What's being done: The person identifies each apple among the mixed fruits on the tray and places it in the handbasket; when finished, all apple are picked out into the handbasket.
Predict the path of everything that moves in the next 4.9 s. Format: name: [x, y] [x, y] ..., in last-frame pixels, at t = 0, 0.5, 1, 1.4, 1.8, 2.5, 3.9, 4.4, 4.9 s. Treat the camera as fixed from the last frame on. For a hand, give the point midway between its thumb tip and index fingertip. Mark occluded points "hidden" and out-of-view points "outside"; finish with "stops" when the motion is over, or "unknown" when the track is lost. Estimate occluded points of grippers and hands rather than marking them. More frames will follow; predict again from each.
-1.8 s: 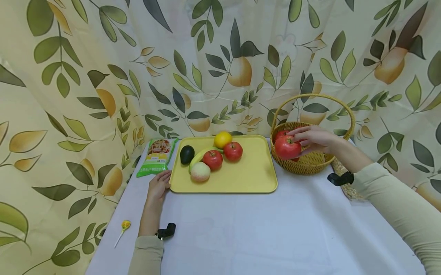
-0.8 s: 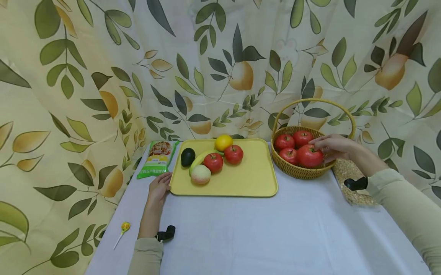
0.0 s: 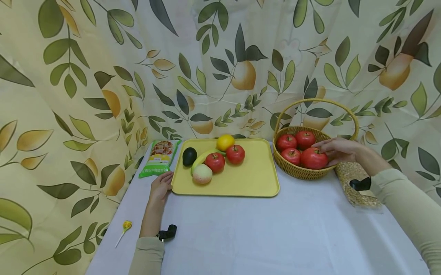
right hand: [321, 150] [321, 151] [318, 153] [315, 155] [314, 153] [299, 132] [251, 138] [246, 144] [245, 148]

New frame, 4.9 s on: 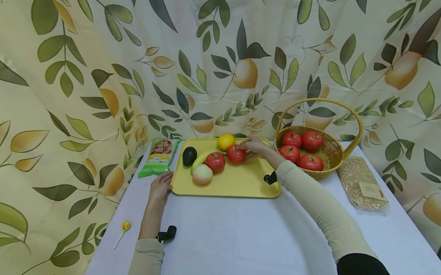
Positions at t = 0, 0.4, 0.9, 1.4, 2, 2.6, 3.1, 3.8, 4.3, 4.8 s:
red apple: [236, 154] [238, 155] [242, 154] [253, 148] [272, 145] [290, 144] [308, 145] [314, 144] [320, 145] [324, 148]
right hand: [246, 148] [247, 147] [251, 146] [262, 140] [282, 136] [301, 135] [317, 136] [323, 134] [327, 135] [329, 138]

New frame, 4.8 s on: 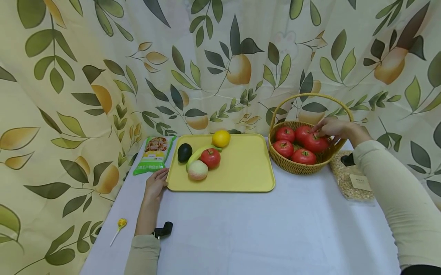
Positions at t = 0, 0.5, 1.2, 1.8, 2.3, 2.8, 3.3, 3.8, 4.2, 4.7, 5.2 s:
right hand: [322, 133] [322, 135] [317, 125] [293, 123] [278, 124] [266, 127] [255, 131] [248, 137] [242, 140] [236, 144] [229, 147]

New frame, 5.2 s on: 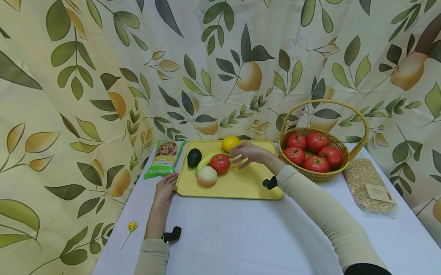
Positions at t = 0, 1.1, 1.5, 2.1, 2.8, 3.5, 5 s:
red apple: [220, 163] [220, 164] [221, 162] [227, 156] [240, 148] [257, 146] [302, 142]
right hand: [239, 153] [228, 156] [230, 155] [236, 148] [249, 141] [268, 139] [316, 133]

